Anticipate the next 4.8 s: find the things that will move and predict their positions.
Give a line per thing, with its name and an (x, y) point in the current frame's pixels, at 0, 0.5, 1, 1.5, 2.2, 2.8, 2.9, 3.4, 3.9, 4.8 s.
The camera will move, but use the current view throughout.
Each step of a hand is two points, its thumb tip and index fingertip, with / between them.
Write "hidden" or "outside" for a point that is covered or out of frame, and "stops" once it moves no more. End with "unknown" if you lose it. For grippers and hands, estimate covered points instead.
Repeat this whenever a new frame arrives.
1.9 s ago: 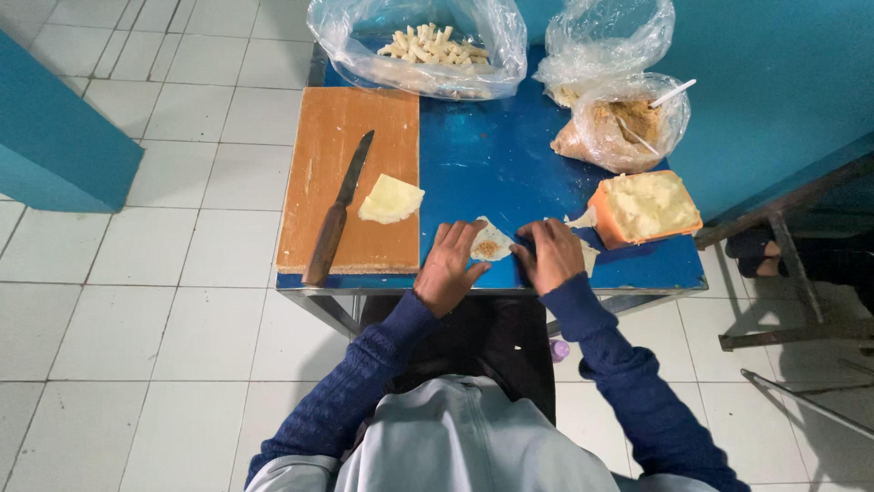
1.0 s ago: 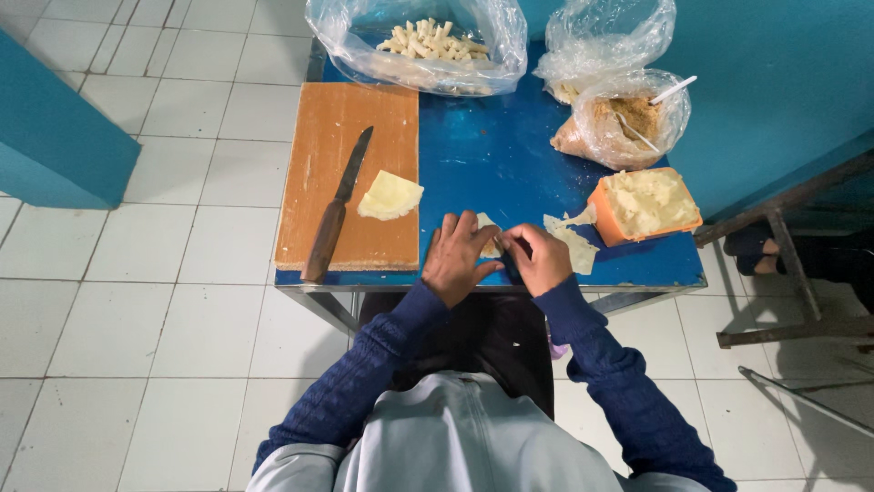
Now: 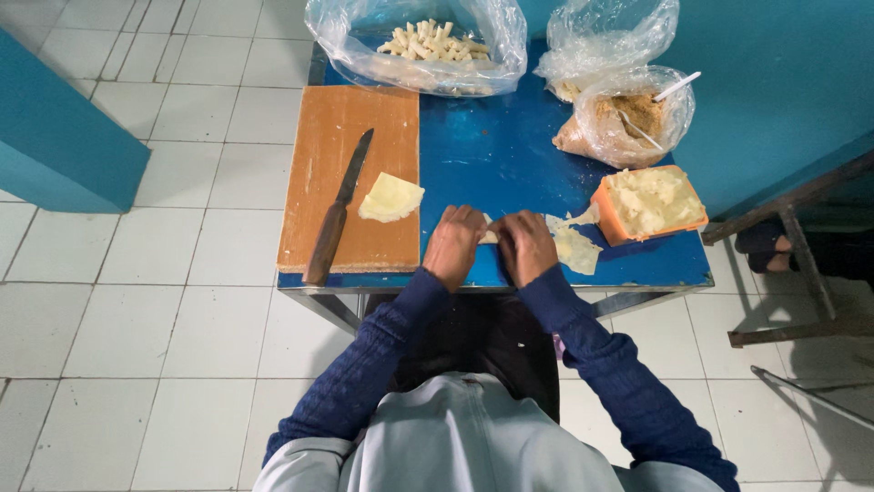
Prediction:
small filled pastry wrapper roll: (489, 234) (488, 234) (486, 234) (483, 224) (478, 212) hidden hidden hidden hidden hidden
stack of pale yellow pastry wrappers: (391, 198) (391, 198) (391, 198) (391, 198) (391, 198) (406, 195) (421, 194) (484, 215) (469, 229) (483, 241)
thin pastry wrapper: hidden hidden hidden hidden hidden hidden hidden hidden (535, 179) (497, 196)
left hand: (479, 231)/(479, 230) (483, 240)/(480, 235) (479, 235)/(477, 231) (472, 230)/(473, 230) (378, 195)/(369, 184) (398, 191)/(384, 171) (412, 189)/(401, 170) (486, 218)/(474, 207) (454, 230)/(450, 223) (477, 241)/(475, 232)
right hand: (499, 231)/(496, 228) (491, 242)/(497, 234) (491, 237)/(493, 227) (503, 239)/(490, 221) (486, 219)/(473, 175) (494, 111)/(489, 78) (460, 187)/(453, 169) (499, 217)/(497, 213) (553, 173)/(551, 171) (507, 232)/(502, 230)

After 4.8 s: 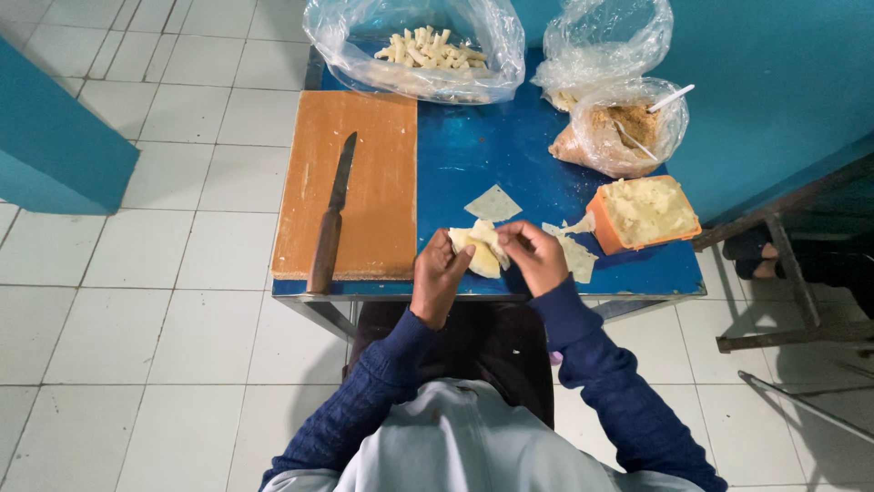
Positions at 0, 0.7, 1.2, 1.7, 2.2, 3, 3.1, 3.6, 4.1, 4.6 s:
stack of pale yellow pastry wrappers: (479, 249) (476, 250) (472, 255) (449, 263) (453, 261) (471, 266) (473, 268) (488, 258) (484, 265) (472, 262)
thin pastry wrapper: hidden (492, 237) (510, 234) (495, 211) (484, 221) (492, 221) stops
thin pastry wrapper: hidden hidden hidden hidden hidden (583, 217) (587, 221) (575, 255) stops
left hand: (473, 248)/(471, 238) (490, 239)/(469, 236) (463, 246)/(459, 244) (439, 253)/(431, 253) (442, 249)/(438, 250) (452, 259)/(467, 250) (453, 261)/(465, 256) (479, 261)/(480, 272) (488, 265)/(477, 264) (457, 261)/(454, 262)
right hand: (502, 239)/(498, 236) (501, 248)/(492, 246) (534, 227)/(527, 223) (506, 211)/(497, 203) (493, 236)/(487, 212) (595, 229)/(594, 219) (602, 242)/(593, 233) (493, 274)/(501, 260) (503, 264)/(496, 266) (527, 239)/(519, 235)

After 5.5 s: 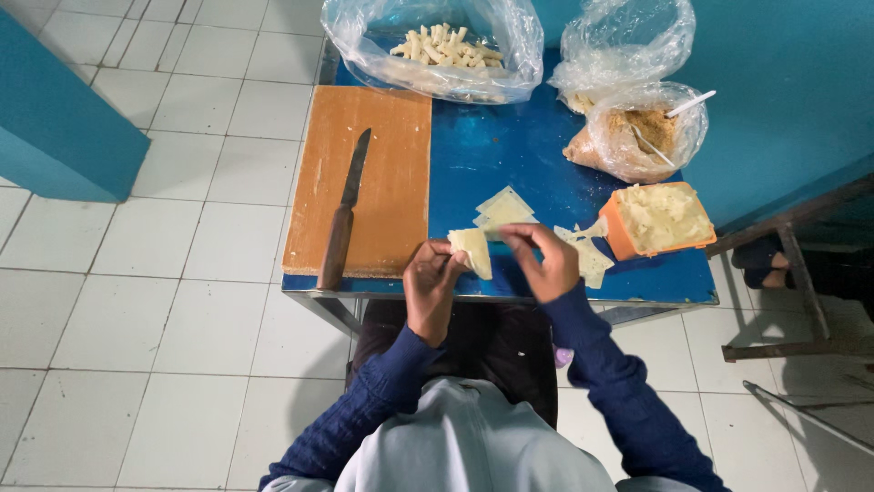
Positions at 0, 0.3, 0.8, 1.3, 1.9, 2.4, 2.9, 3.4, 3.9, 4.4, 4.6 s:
stack of pale yellow pastry wrappers: (471, 250) (478, 253) (477, 254) (457, 258) (465, 260) (496, 265) (446, 251) (441, 249) (472, 254) (475, 262) (475, 266)
thin pastry wrapper: hidden hidden hidden (537, 210) (575, 259) (585, 262) stops
thin pastry wrapper: hidden hidden hidden hidden hidden hidden (543, 222) (506, 232) stops
left hand: (462, 255)/(458, 253) (475, 257)/(471, 259) (471, 258)/(470, 254) (437, 257)/(440, 253) (451, 261)/(447, 258) (491, 271)/(486, 270) (427, 255)/(423, 253) (423, 252)/(420, 253) (459, 255)/(464, 257) stops
right hand: (508, 239)/(506, 230) (490, 254)/(489, 253) (494, 264)/(496, 258) (552, 209)/(548, 205) (592, 270)/(586, 259) (513, 268)/(514, 265) (567, 213)/(566, 213) (507, 254)/(502, 245) (473, 267)/(484, 250) (491, 258)/(491, 254) (493, 252)/(490, 254)

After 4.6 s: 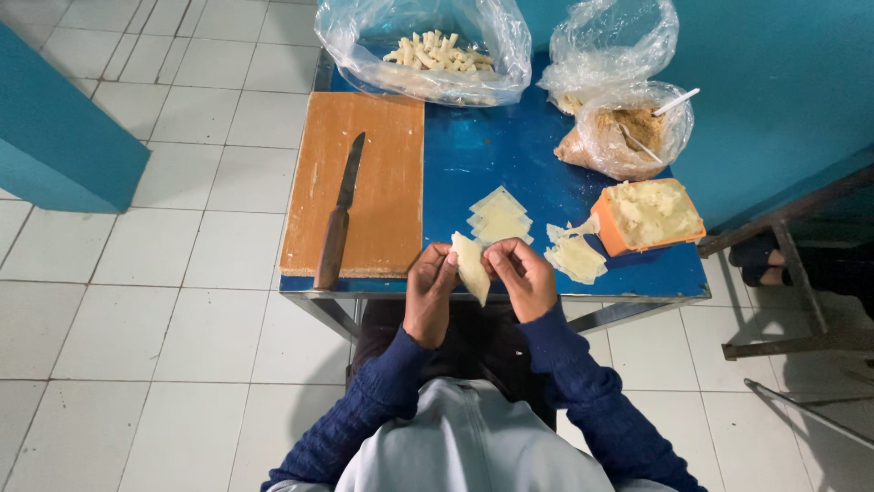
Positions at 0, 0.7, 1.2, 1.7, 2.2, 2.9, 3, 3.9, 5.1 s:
stack of pale yellow pastry wrappers: (471, 265) (474, 263) (450, 258) (449, 250) (478, 258) (477, 269) (479, 270) (468, 255) (468, 265)
thin pastry wrapper: hidden (488, 255) (531, 211) (499, 238) stops
left hand: (453, 255)/(461, 258) (470, 264)/(467, 261) (436, 255)/(433, 253) (432, 249)/(435, 250) (469, 263)/(477, 264) (474, 272)/(471, 274) (471, 269)/(470, 272) (476, 260)/(464, 256) (455, 263)/(448, 260)
right hand: (488, 251)/(486, 254) (491, 269)/(487, 257) (537, 218)/(535, 213) (502, 261)/(494, 247) (477, 273)/(489, 255) (490, 274)/(490, 265) (496, 268)/(492, 264) (490, 258)/(481, 256) (596, 256)/(611, 236)

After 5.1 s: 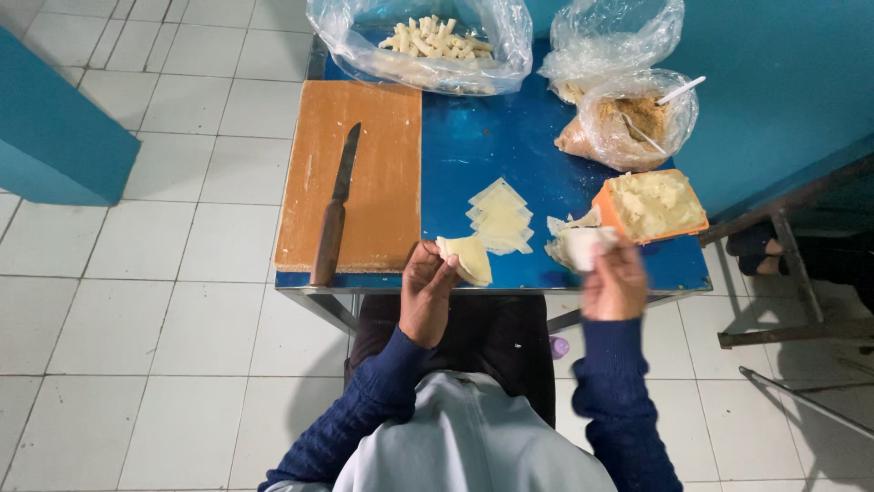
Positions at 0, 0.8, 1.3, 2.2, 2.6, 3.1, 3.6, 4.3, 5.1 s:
stack of pale yellow pastry wrappers: (467, 258) (479, 271) (475, 257) (491, 268) (483, 265) (463, 262) (439, 259) (502, 258) (510, 260)
thin pastry wrapper: hidden (501, 273) (547, 244) (586, 250) stops
thin pastry wrapper: hidden hidden hidden hidden (497, 260) (557, 241) (498, 245) hidden hidden
left hand: (454, 256)/(447, 253) (477, 267)/(471, 266) (458, 250)/(458, 251) (486, 264)/(485, 269) (475, 261)/(475, 263) (456, 266)/(439, 255) (438, 257)/(416, 246) (489, 259)/(479, 235) (497, 285)/(496, 258)
right hand: (596, 248)/(612, 228) (504, 270)/(502, 267) (565, 250)/(567, 242) (502, 267)/(503, 261) (511, 266)/(501, 261) (561, 240)/(562, 234) (498, 261)/(491, 250) (513, 254)/(525, 245) (631, 257)/(656, 234)

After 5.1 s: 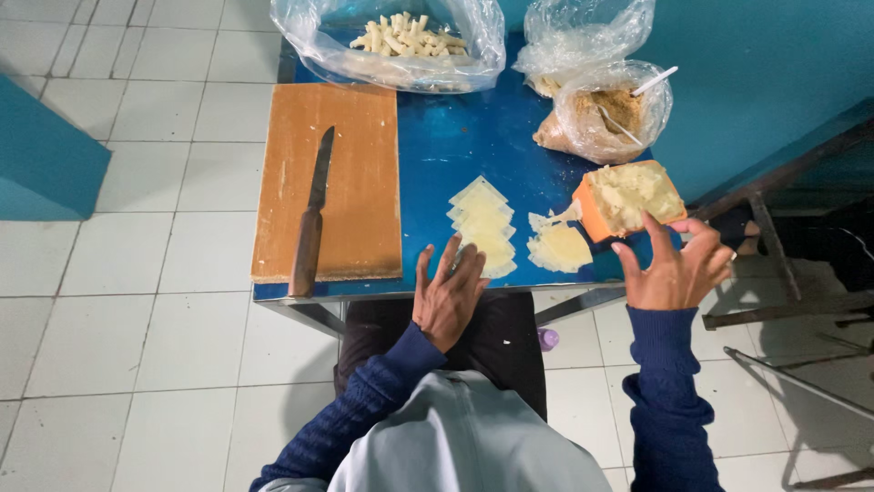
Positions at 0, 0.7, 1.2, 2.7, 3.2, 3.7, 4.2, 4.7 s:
left hand: (484, 283)/(481, 256) (482, 280)/(478, 257) (483, 282)/(468, 238) (499, 281)/(475, 254) (501, 278)/(474, 252) (500, 277)/(475, 250) (494, 277)/(468, 248) (493, 276)/(467, 246)
right hand: (614, 249)/(637, 224) (600, 240)/(618, 230) (528, 264)/(492, 234) (516, 223)/(474, 201) (522, 227)/(476, 203) (523, 189)/(494, 165) (643, 281)/(628, 217) (662, 278)/(639, 232)

